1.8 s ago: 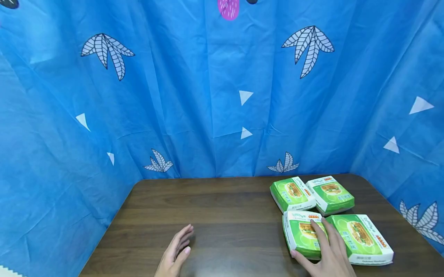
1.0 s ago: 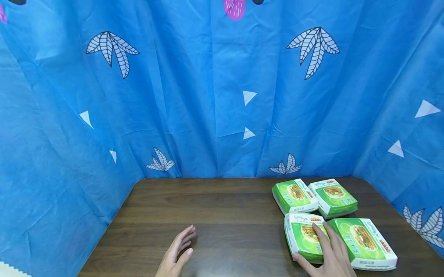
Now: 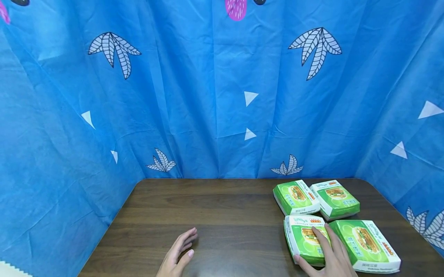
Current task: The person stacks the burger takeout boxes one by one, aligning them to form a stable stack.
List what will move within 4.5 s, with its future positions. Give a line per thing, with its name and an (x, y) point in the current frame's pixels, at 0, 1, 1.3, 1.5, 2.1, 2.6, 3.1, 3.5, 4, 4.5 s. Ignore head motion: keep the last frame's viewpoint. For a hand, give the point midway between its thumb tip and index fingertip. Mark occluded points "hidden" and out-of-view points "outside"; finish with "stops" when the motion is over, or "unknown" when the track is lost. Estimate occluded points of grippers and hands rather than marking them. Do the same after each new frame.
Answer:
green and white burger box: (307, 240) (305, 239) (304, 238) (303, 238) (300, 240) (297, 240) (295, 241) (292, 242) (289, 243) (286, 245)
right hand: (305, 244) (303, 244) (302, 244) (301, 244) (298, 245) (295, 246) (294, 246) (292, 248) (288, 249) (284, 252)

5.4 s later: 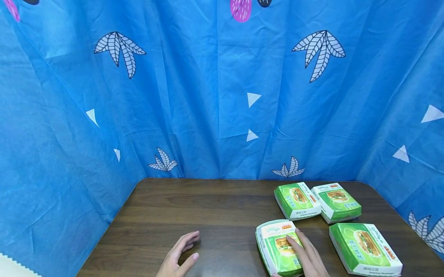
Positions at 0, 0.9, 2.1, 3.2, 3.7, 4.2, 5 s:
green and white burger box: (280, 249) (272, 252) (270, 250) (257, 247) (251, 248) (248, 251) (245, 254)
right hand: (278, 257) (272, 266) (269, 260) (257, 256) (252, 258) (251, 261) (249, 264)

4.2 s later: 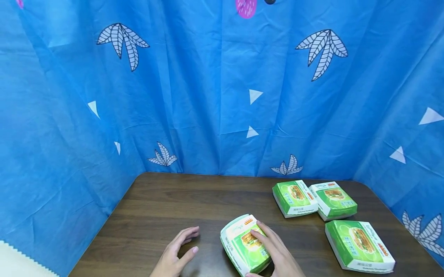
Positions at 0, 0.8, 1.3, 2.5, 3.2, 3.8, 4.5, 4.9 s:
left hand: (196, 241) (196, 241) (196, 241) (213, 239) (224, 240) (232, 240) stops

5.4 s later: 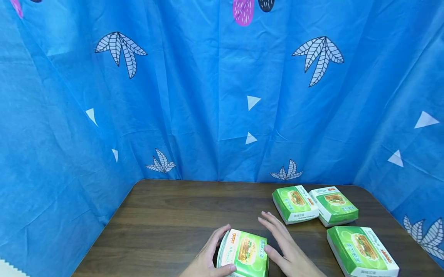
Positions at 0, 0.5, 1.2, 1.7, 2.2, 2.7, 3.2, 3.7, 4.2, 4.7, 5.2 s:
right hand: (262, 234) (269, 221) (279, 211) (286, 209) (291, 207) (296, 207) (297, 207) stops

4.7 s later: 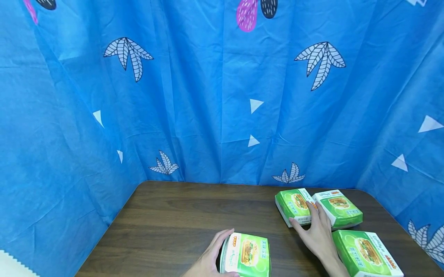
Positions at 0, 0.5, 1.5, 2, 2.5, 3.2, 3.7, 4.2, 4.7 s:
green and white burger box: (298, 207) (297, 207) (292, 206) (287, 205) (283, 205) (278, 206) (275, 207) (271, 209) (268, 213)
right hand: (300, 212) (301, 212) (299, 210) (295, 211) (291, 210) (287, 212) (285, 214) (282, 216) (280, 220)

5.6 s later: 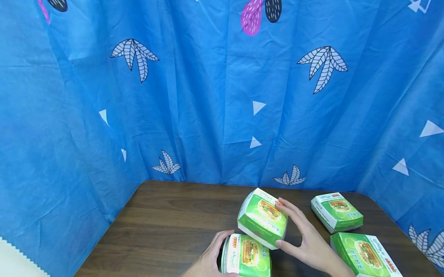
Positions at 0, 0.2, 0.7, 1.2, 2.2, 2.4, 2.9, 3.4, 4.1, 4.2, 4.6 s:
green and white burger box: (246, 259) (246, 258) (245, 260) (245, 262) (244, 268) (244, 270) (244, 272) (244, 273) stops
green and white burger box: (263, 219) (261, 220) (258, 225) (256, 231) (253, 240) (252, 241) (250, 244) stops
left hand: (234, 254) (234, 255) (234, 254) (234, 253) (234, 252) (234, 252) (235, 254) (235, 255) (234, 250) (234, 247) (234, 242)
right hand: (277, 225) (277, 227) (274, 230) (271, 236) (266, 245) (266, 245) (264, 247) stops

